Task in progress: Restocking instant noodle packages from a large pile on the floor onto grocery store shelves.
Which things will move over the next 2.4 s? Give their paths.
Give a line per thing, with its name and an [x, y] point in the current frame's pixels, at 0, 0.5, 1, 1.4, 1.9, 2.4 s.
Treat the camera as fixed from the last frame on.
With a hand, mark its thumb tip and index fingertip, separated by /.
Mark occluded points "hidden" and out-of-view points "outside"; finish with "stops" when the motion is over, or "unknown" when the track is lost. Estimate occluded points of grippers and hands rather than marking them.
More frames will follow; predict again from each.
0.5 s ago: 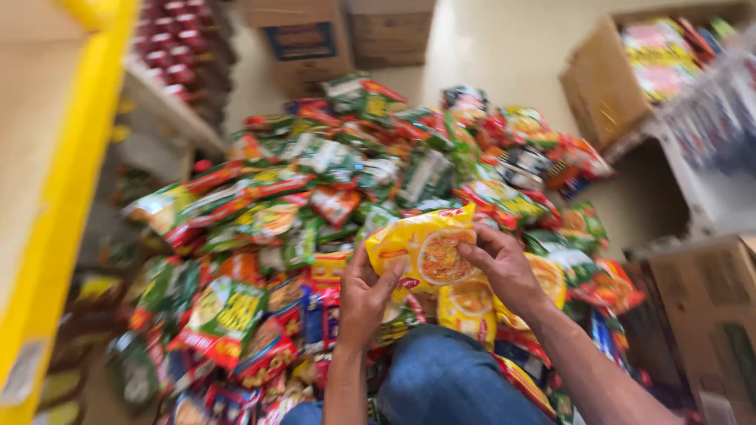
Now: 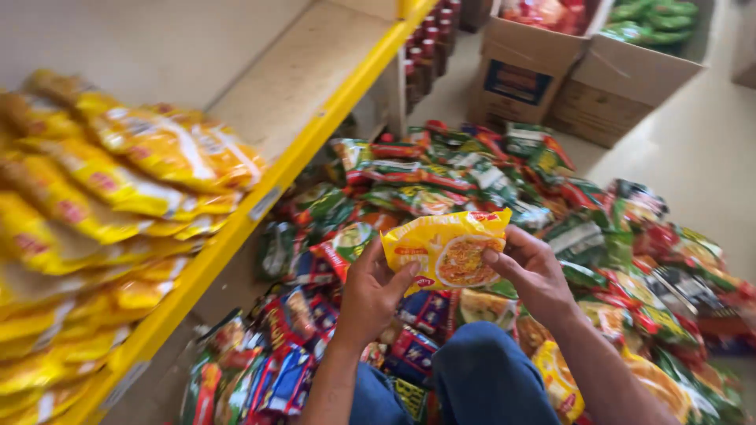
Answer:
yellow instant noodle packet: [445, 249] [301, 299] outside outside outside outside
left hand: [416, 264]/[411, 238] [253, 329]/[220, 286] outside outside outside outside
right hand: [487, 255]/[476, 236] [352, 300]/[340, 266] outside outside outside outside

